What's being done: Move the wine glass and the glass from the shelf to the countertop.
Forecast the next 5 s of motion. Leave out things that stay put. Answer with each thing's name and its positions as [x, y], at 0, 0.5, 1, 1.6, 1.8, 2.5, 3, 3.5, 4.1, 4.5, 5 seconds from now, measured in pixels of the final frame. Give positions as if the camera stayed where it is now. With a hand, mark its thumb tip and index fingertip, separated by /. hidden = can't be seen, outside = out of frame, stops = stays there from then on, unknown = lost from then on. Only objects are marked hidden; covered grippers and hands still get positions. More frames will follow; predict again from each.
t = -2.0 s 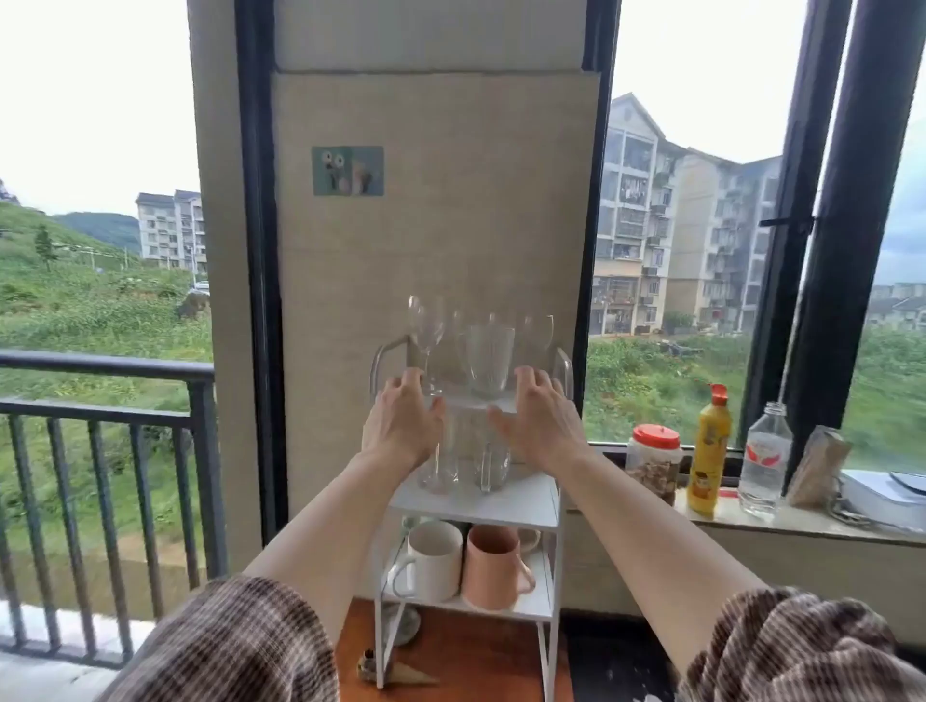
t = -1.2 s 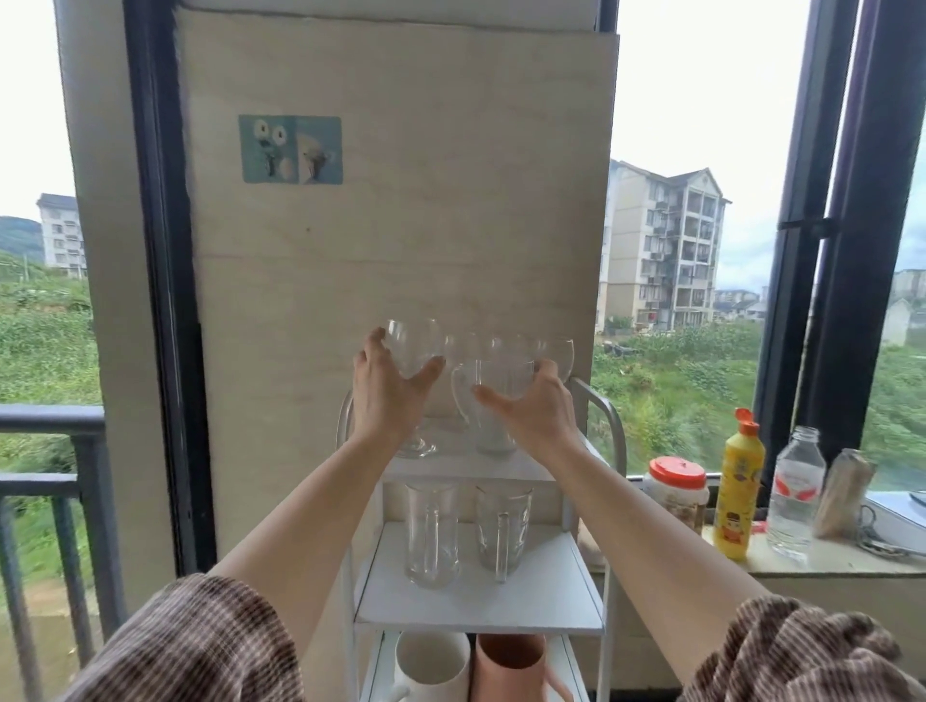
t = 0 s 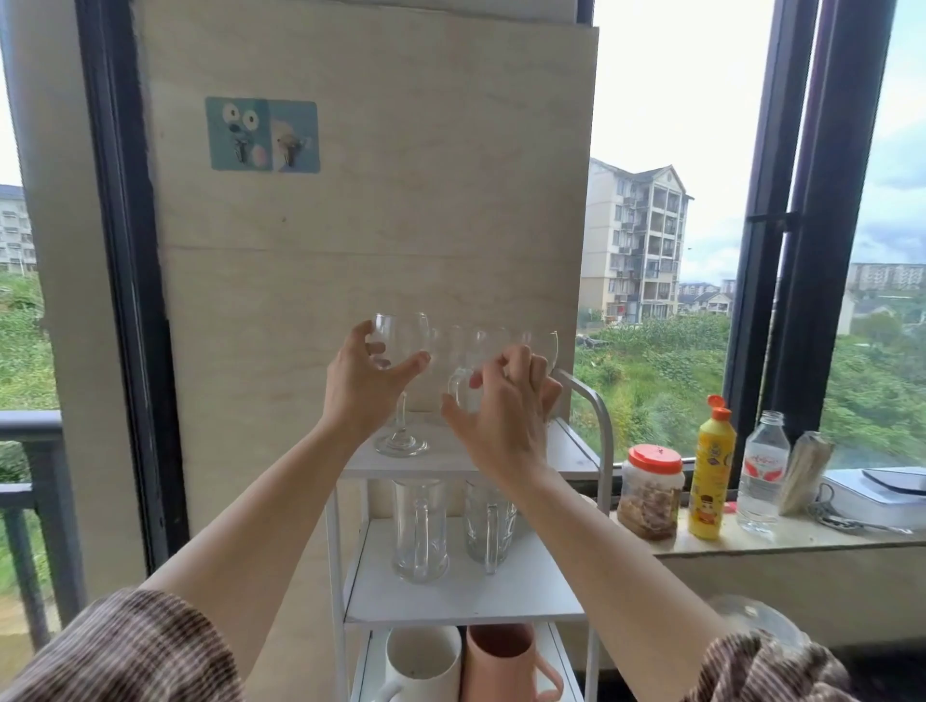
large wine glass: [402, 376] [402, 378] [440, 357] outside outside hidden hidden hidden hidden hidden hidden
ribbed glass mug: [492, 388] [513, 390] [555, 371] outside hidden hidden hidden hidden hidden hidden hidden
left hand: [428, 350]/[373, 319] [433, 351]/[378, 317] [472, 326]/[411, 288] outside unknown
right hand: [441, 393]/[475, 389] [524, 381]/[526, 410] [592, 351]/[591, 373] outside unknown

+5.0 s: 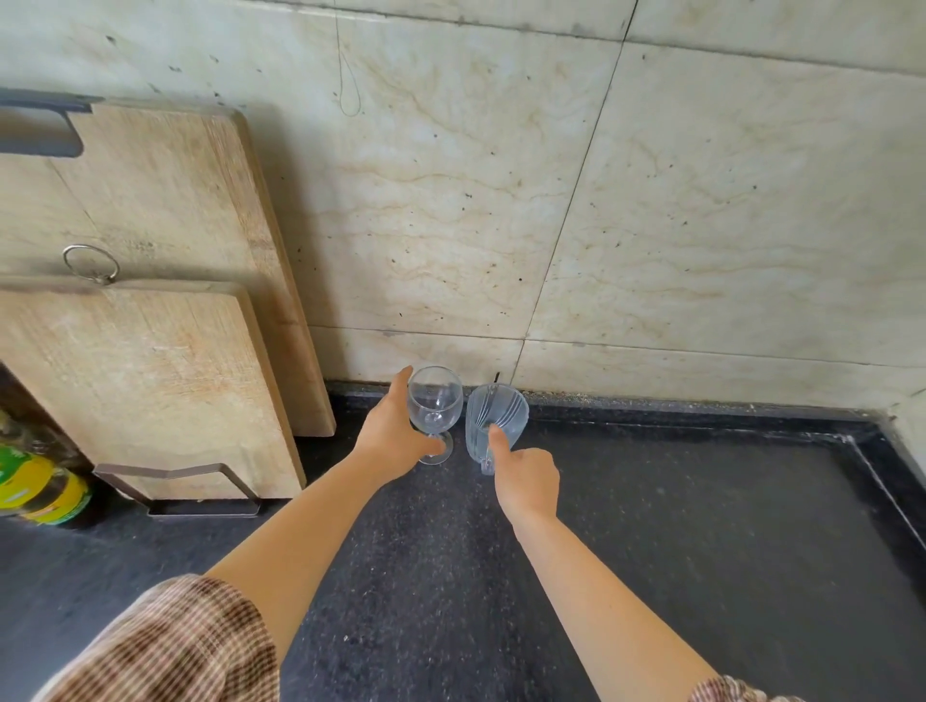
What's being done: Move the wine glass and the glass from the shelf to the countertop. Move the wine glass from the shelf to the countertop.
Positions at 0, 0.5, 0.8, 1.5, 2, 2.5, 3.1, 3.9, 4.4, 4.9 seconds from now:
left hand: [447, 436]/[412, 364] [250, 625]/[219, 558] outside unknown
right hand: [497, 425]/[496, 473] [326, 562]/[354, 519] outside unknown

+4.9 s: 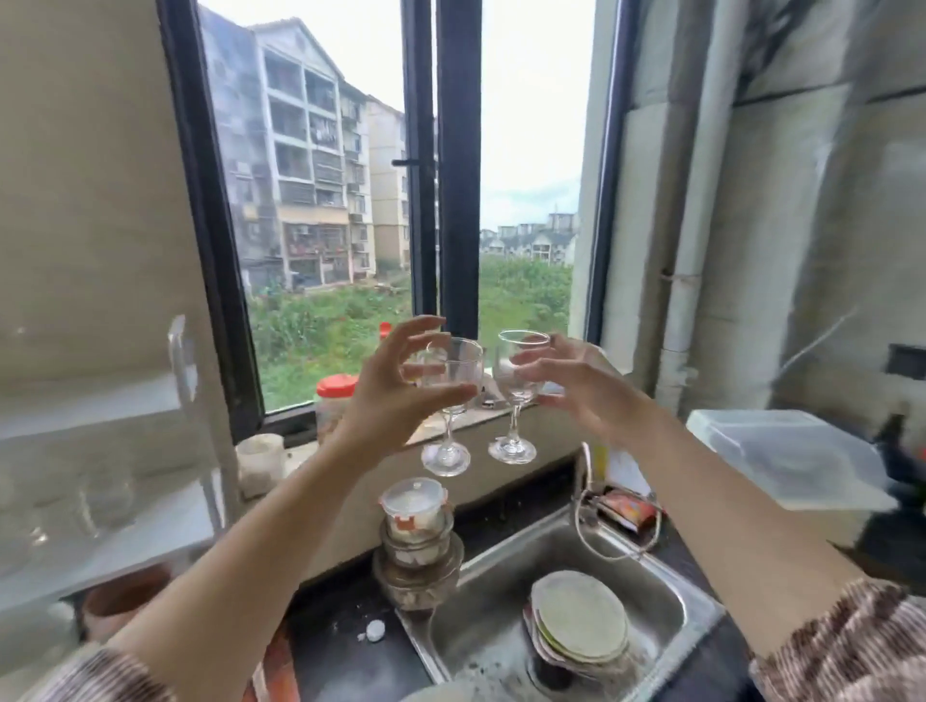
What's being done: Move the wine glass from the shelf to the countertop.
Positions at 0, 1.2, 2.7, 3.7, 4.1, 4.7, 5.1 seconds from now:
small wine glass: [450, 401] outside outside outside outside hidden hidden
small wine glass: [518, 391] outside outside outside outside hidden hidden
left hand: [477, 393]/[445, 322] outside outside outside outside outside outside/[889, 579]
right hand: [513, 374]/[513, 347] outside outside outside outside outside outside/[895, 529]

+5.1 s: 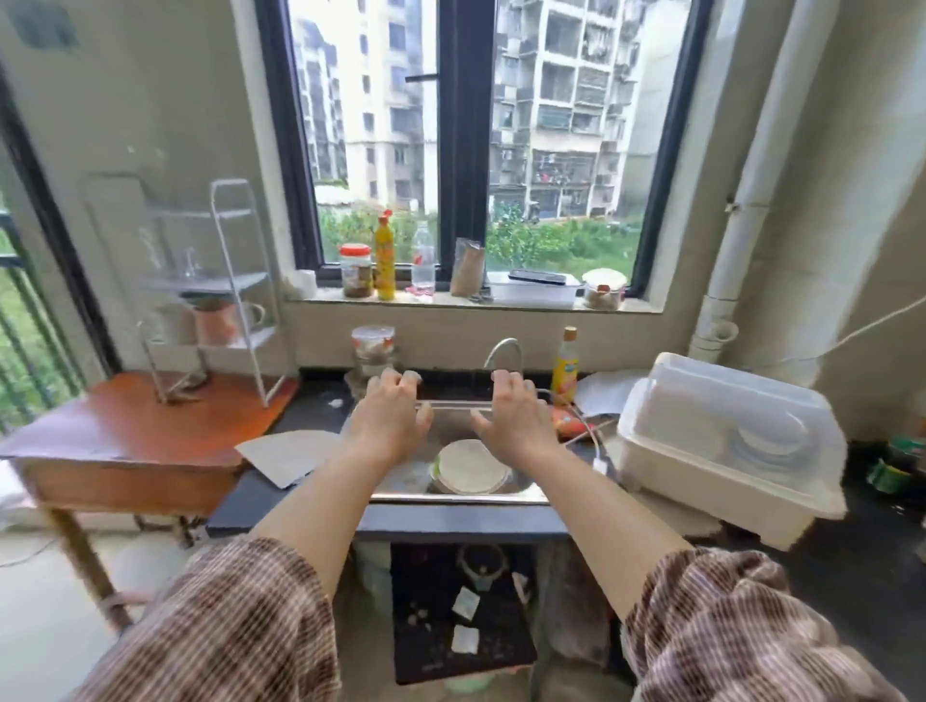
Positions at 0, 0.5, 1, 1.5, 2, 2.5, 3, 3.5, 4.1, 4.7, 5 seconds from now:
small wine glass: hidden [149, 177] [149, 177] [149, 177] [153, 179] [145, 164] [205, 181] [375, 306] [742, 485] outside outside
small wine glass: hidden [177, 178] [177, 178] [177, 178] [175, 178] [171, 166] [243, 184] [411, 319] [823, 549] outside outside
left hand: [426, 399]/[415, 376] [255, 300]/[246, 289] [173, 235]/[163, 224] [136, 169]/[133, 155] [155, 164]/[138, 148] [149, 150]/[134, 138] [210, 163]/[202, 154] [379, 294]/[388, 266] [763, 496]/[783, 443] outside outside
right hand: [472, 407]/[495, 379] [291, 305]/[307, 285] [216, 239]/[226, 223] [159, 158]/[173, 145] [159, 159]/[175, 156] [148, 145]/[181, 155] [221, 159]/[251, 168] [390, 292]/[422, 282] [789, 503]/[878, 505] outside unknown

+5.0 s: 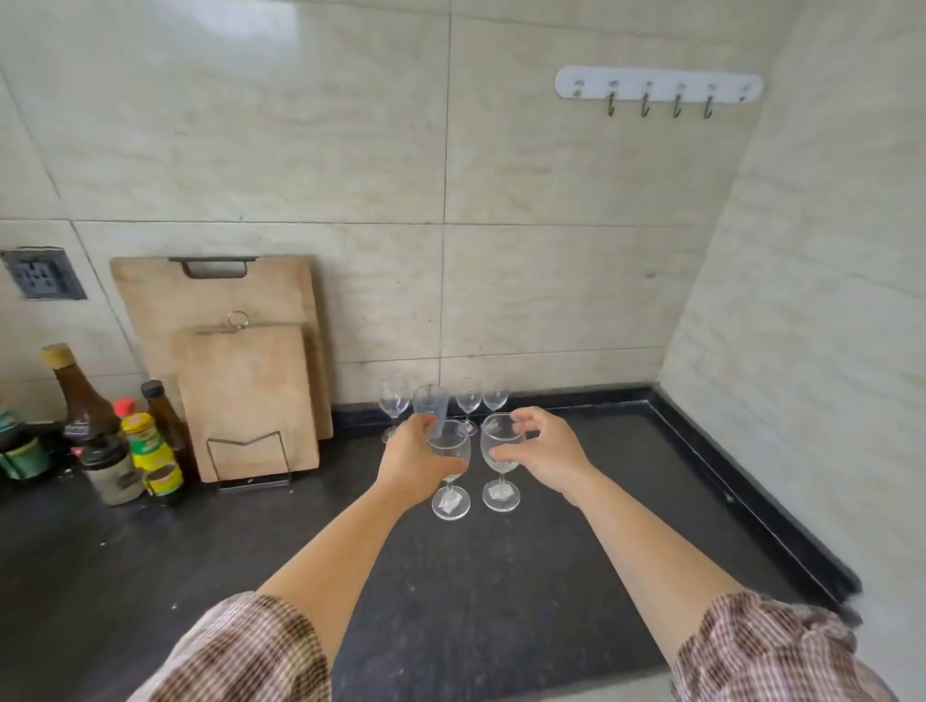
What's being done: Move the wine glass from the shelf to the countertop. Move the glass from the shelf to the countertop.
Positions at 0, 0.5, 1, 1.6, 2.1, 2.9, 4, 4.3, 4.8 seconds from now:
small wine glass: [450, 466] [528, 407] [523, 394] [519, 393] [512, 405] stops
small wine glass: [502, 459] [560, 405] [547, 391] [540, 394] [534, 402] stops
left hand: [466, 463]/[439, 420] [536, 409]/[527, 387] [530, 392]/[522, 371] [525, 391]/[512, 366] [501, 378]/[491, 364] [128, 697]/[61, 677] unknown
right hand: [490, 453]/[505, 417] [555, 400]/[561, 383] [542, 388]/[547, 374] [537, 391]/[539, 375] [524, 379]/[530, 363] [216, 636]/[214, 571] unknown

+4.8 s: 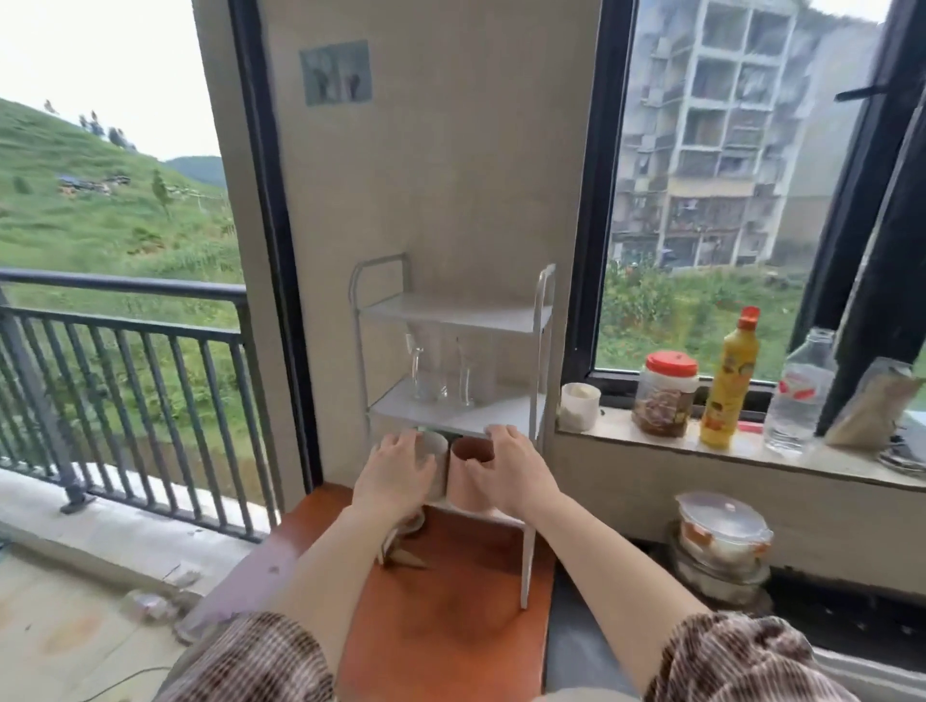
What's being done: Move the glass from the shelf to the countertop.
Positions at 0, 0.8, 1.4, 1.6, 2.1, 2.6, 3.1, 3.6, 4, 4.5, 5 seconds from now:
tall smooth glass mug: [427, 366] [418, 360] [408, 367] [409, 386] [577, 518] outside hidden hidden hidden hidden hidden
faceted glass mug: [475, 372] [470, 365] [463, 385] [463, 403] [662, 546] hidden hidden hidden hidden hidden hidden
left hand: [428, 453]/[415, 433] [422, 346]/[422, 371] [404, 350]/[394, 382] [401, 362]/[395, 393] [569, 479]/[560, 519] outside unknown
right hand: [469, 457]/[485, 434] [457, 363]/[456, 376] [473, 379]/[467, 394] [479, 392]/[475, 405] [710, 544]/[700, 574] unknown

